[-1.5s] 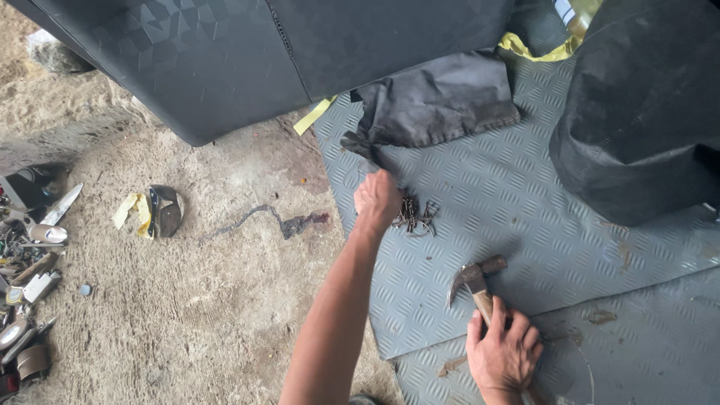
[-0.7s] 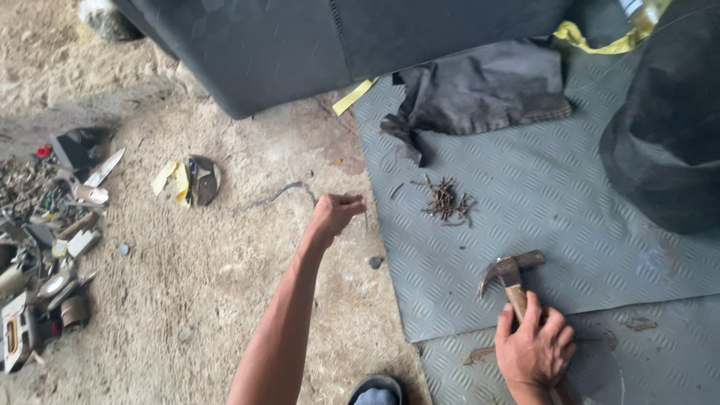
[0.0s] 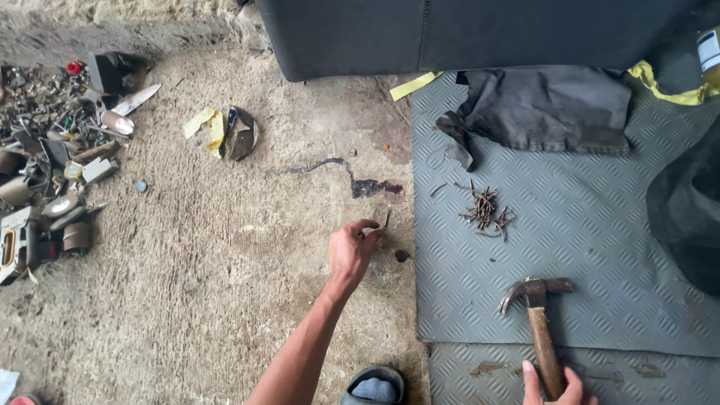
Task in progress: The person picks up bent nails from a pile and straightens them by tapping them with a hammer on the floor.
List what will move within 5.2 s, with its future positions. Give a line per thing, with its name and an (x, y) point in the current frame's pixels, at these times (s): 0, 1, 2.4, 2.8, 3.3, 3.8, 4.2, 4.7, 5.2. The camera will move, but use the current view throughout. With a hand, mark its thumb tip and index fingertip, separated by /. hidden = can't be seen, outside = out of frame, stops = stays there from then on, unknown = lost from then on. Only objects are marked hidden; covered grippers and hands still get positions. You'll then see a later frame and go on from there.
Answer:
claw hammer with wooden handle: (540, 331) (408, 245) (398, 243) (393, 248) (404, 248) (413, 240) (404, 244) (401, 247) (465, 265)
right hand: (528, 359)/(566, 370) (415, 291)/(420, 248) (408, 286)/(407, 247) (406, 290)/(403, 249) (412, 289)/(416, 252) (416, 284)/(424, 247) (411, 285)/(416, 247) (407, 286)/(412, 247) (456, 315)/(480, 280)

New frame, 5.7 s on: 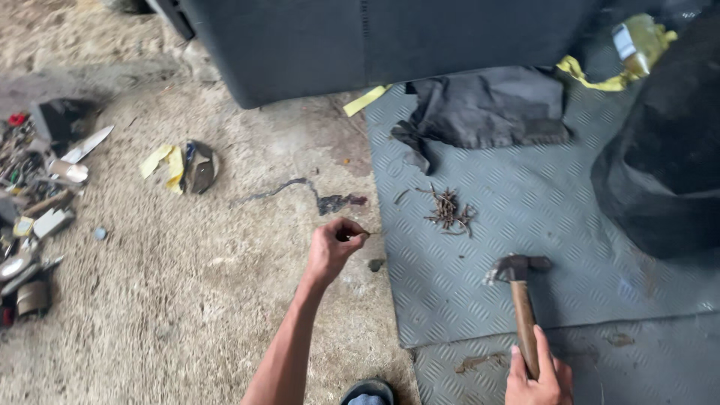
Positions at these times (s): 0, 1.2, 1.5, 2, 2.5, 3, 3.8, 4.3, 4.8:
claw hammer with wooden handle: (523, 307) (515, 304) (516, 304) (518, 304) (423, 258) (381, 246) (377, 249) (391, 246) (382, 243)
rusty bent nail: hidden (429, 190) (398, 197) (361, 226) (359, 225) (359, 227) (355, 228) (357, 230) (359, 222)
left hand: (364, 235)/(362, 230) (419, 187)/(420, 186) (395, 201)/(393, 197) (350, 234)/(347, 229) stops
right hand: (515, 354)/(535, 331) (509, 339)/(534, 321) (511, 337)/(534, 319) (508, 340)/(534, 323) (426, 299)/(438, 257) (391, 283)/(391, 244) (392, 284)/(390, 247) (398, 282)/(405, 244) (390, 277)/(393, 238)

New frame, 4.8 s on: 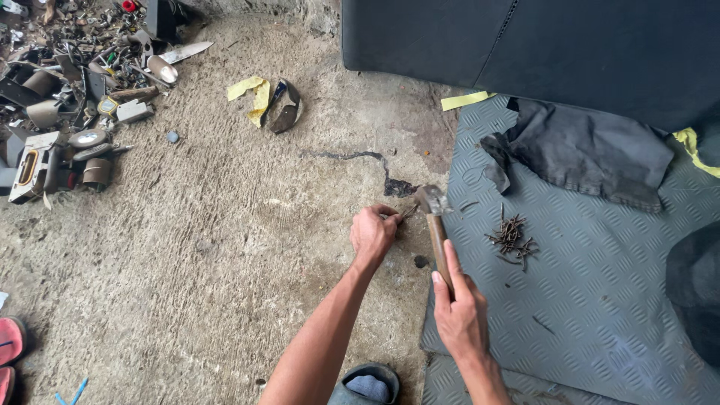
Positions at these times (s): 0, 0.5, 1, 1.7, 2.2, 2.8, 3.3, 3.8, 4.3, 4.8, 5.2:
claw hammer with wooden handle: (438, 239) (435, 237) (427, 241) (448, 237) (435, 241) (433, 240) (498, 286) (554, 342) (556, 337) (560, 337) (563, 337)
rusty bent nail: (469, 205) (469, 205) (469, 205) (469, 205) (469, 205) (469, 205) (469, 205) (469, 205) (469, 205) (468, 198) (437, 198)
left hand: (397, 219)/(395, 215) (396, 217)/(394, 214) (399, 216)/(395, 214) (402, 219)/(395, 216) (406, 219)/(396, 219) (407, 220)/(396, 221) (407, 222)/(404, 218) (431, 218)/(434, 213) (445, 202)/(453, 197) (457, 205)/(450, 203) (434, 199)/(428, 199)
right hand: (435, 274)/(450, 238) (431, 272)/(447, 239) (429, 276)/(442, 241) (442, 274)/(460, 240) (434, 276)/(446, 241) (432, 276)/(442, 240) (481, 325)/(508, 303) (528, 375)/(554, 367) (533, 363)/(563, 357) (536, 364)/(567, 357) (540, 363)/(570, 357)

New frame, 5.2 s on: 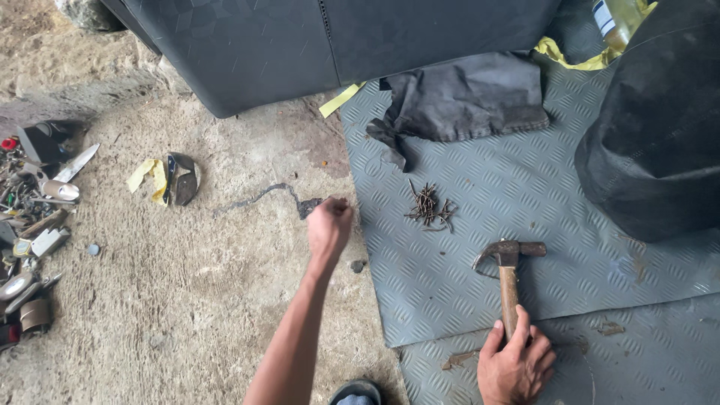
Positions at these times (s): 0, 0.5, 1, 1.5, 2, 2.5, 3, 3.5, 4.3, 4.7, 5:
claw hammer with wooden handle: (509, 290) (510, 294) (509, 296) (379, 254) (349, 243) (346, 250) (352, 250) (339, 254) (347, 254) (345, 247) (347, 245)
rusty bent nail: (350, 206) (337, 228) (328, 237) (330, 232) (332, 229) (332, 232) (331, 234) (329, 231) (333, 230) stops
left hand: (349, 208)/(346, 208) (323, 231)/(321, 230) (324, 238)/(322, 236) (325, 236)/(325, 232) (326, 237)/(324, 233) (327, 237)/(325, 232) (323, 237)/(323, 232) (325, 237)/(325, 231) (327, 239)/(325, 234) (326, 235)/(325, 231) (329, 233)/(325, 230)
right hand: (498, 324)/(520, 308) (497, 327)/(524, 316) (499, 330)/(526, 323) (387, 291)/(393, 251) (357, 278)/(356, 243) (353, 281)/(353, 246) (360, 280)/(358, 247) (351, 281)/(349, 247) (358, 284)/(356, 251) (355, 279)/(355, 245) (354, 275)/(354, 242)

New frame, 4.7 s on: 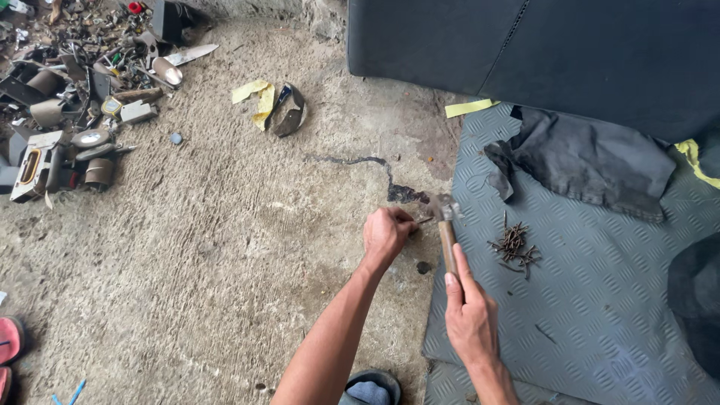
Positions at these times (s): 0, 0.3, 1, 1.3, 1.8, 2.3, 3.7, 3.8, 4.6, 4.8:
claw hammer with wooden handle: (449, 244) (454, 243) (450, 247) (446, 249) (477, 270) (565, 355) (559, 345) stops
rusty bent nail: hidden hidden hidden hidden hidden hidden hidden (508, 230) (487, 241) (487, 241)
left hand: (412, 224)/(411, 220) (414, 224)/(410, 219) (411, 220)/(408, 217) (413, 218)/(409, 217) (415, 224)/(410, 221) (446, 239)/(448, 237) (505, 232)/(493, 223) (498, 224)/(486, 219) (478, 223)/(473, 218) (484, 241)/(485, 237)
right hand: (448, 277)/(459, 247) (450, 274)/(462, 243) (450, 279)/(462, 248) (446, 279)/(457, 247) (470, 303)/(493, 277) (546, 381)/(579, 378) (543, 357)/(574, 361) stops

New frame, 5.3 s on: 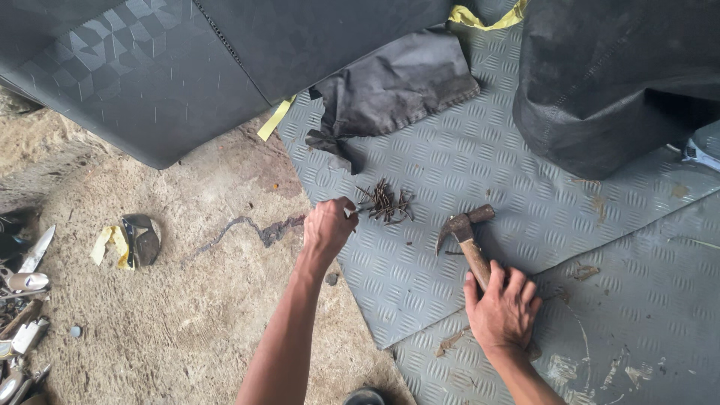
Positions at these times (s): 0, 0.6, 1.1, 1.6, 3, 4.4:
claw hammer with wooden handle: (477, 260) (477, 262) (477, 262) (477, 261) (478, 260) (338, 274)
rusty bent nail: (394, 220) (394, 220) (394, 220) (391, 222) (362, 234) (306, 248)
left hand: (355, 218)/(354, 210) (360, 221)/(363, 215) (353, 211)/(350, 207) (384, 225)/(377, 219) (355, 252)/(354, 244) (300, 261)/(300, 257)
right hand: (469, 279)/(496, 264) (469, 279)/(496, 264) (469, 279)/(496, 264) (469, 279)/(496, 264) (470, 278)/(497, 262) (344, 295)/(334, 251)

